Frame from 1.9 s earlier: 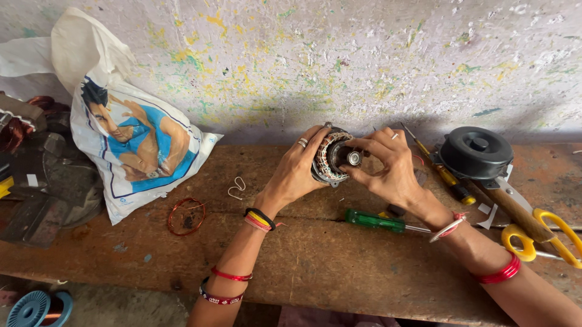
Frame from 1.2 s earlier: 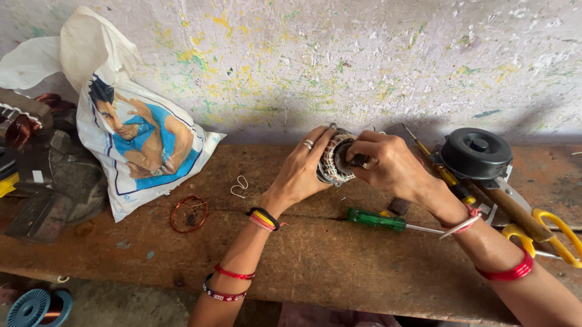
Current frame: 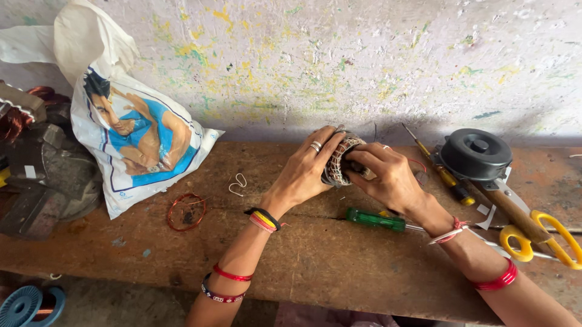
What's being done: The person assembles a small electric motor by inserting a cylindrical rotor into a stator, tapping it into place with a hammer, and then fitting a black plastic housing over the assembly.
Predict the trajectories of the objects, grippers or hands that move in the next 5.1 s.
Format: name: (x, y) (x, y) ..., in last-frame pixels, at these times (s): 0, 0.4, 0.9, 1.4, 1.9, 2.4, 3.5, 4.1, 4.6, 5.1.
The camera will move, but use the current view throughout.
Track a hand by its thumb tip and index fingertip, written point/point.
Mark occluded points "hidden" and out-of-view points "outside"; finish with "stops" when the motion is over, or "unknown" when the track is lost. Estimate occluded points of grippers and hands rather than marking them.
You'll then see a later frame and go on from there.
motor stator with laced copper windings: (338, 159) (341, 160) (345, 161) (348, 158) (348, 160) (353, 167) (362, 170) (368, 171) stops
cylindrical metal rotor: (351, 163) (353, 163) (355, 163) (355, 159) (355, 162) (361, 171) hidden hidden hidden hidden
black round motor housing: (476, 153) (476, 153) (476, 153) (472, 148) (473, 132) (448, 135) (434, 152) (427, 128) (413, 121) (387, 105)
left hand: (337, 181)/(341, 133) (338, 183)/(341, 133) (342, 184)/(341, 132) (341, 183)/(339, 130) (342, 184)/(338, 131) (341, 189)/(348, 139) (363, 200)/(366, 145) (393, 170)/(393, 128) (401, 113)/(403, 108) (360, 92)/(363, 89)
right hand: (350, 175)/(350, 157) (362, 172)/(360, 155) (369, 169)/(371, 142) (429, 146)/(469, 122) (453, 133)/(492, 109) (481, 109)/(449, 102) (469, 122)/(412, 116) (459, 115)/(420, 103) (461, 108)/(406, 112) (426, 138)/(426, 137)

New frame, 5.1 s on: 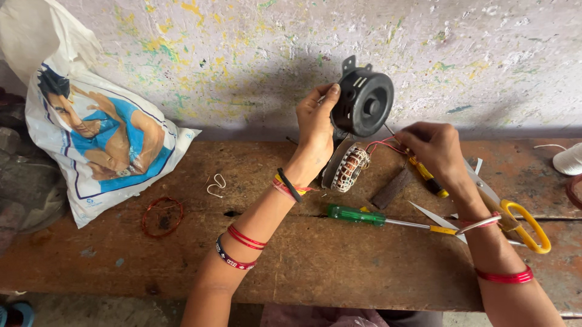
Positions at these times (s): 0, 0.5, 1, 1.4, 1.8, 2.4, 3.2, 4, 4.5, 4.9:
motor stator with laced copper windings: (345, 167) (345, 167) (345, 167) (344, 169) (338, 168) (334, 167) (327, 173) (328, 181) (328, 171) (330, 166)
black round motor housing: (363, 102) (377, 106) (392, 118) (394, 117) (395, 120) (431, 114) (420, 120) (411, 123) (409, 125) (406, 152)
left hand: (336, 89)/(339, 86) (358, 101)/(361, 92) (383, 119)/(364, 89) (373, 146)/(345, 149) (345, 136)/(330, 148) (353, 133)/(328, 146) (309, 193)/(337, 124) (307, 202)/(354, 135) (309, 182)/(339, 107) (313, 174)/(333, 105)
right hand: (401, 133)/(401, 132) (374, 156)/(417, 79) (374, 149)/(417, 88) (380, 143)/(418, 91) (377, 146)/(416, 92) (472, 96)/(423, 90) (447, 100)/(414, 103) (442, 104)/(408, 105) (437, 106)/(408, 108) (412, 141)/(390, 133)

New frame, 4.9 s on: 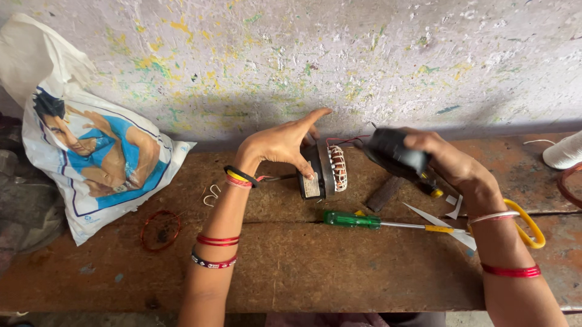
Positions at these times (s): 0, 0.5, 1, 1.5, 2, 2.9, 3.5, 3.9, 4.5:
black round motor housing: (397, 153) (390, 181) stops
left hand: (308, 178)/(326, 109) (313, 180)/(322, 128) (315, 179)/(327, 140) (315, 180)/(326, 140) (324, 185)/(315, 127) (313, 194)/(307, 157) (313, 190)/(317, 149) (311, 193)/(317, 132) (316, 195)/(325, 130)
right hand: (404, 142)/(384, 135) (365, 179)/(367, 130) (337, 181)/(344, 136) (347, 162)/(348, 137) (360, 152)/(367, 153) (332, 196)/(335, 136) (336, 198)/(333, 142) (338, 197)/(335, 141) (335, 183)/(360, 155)

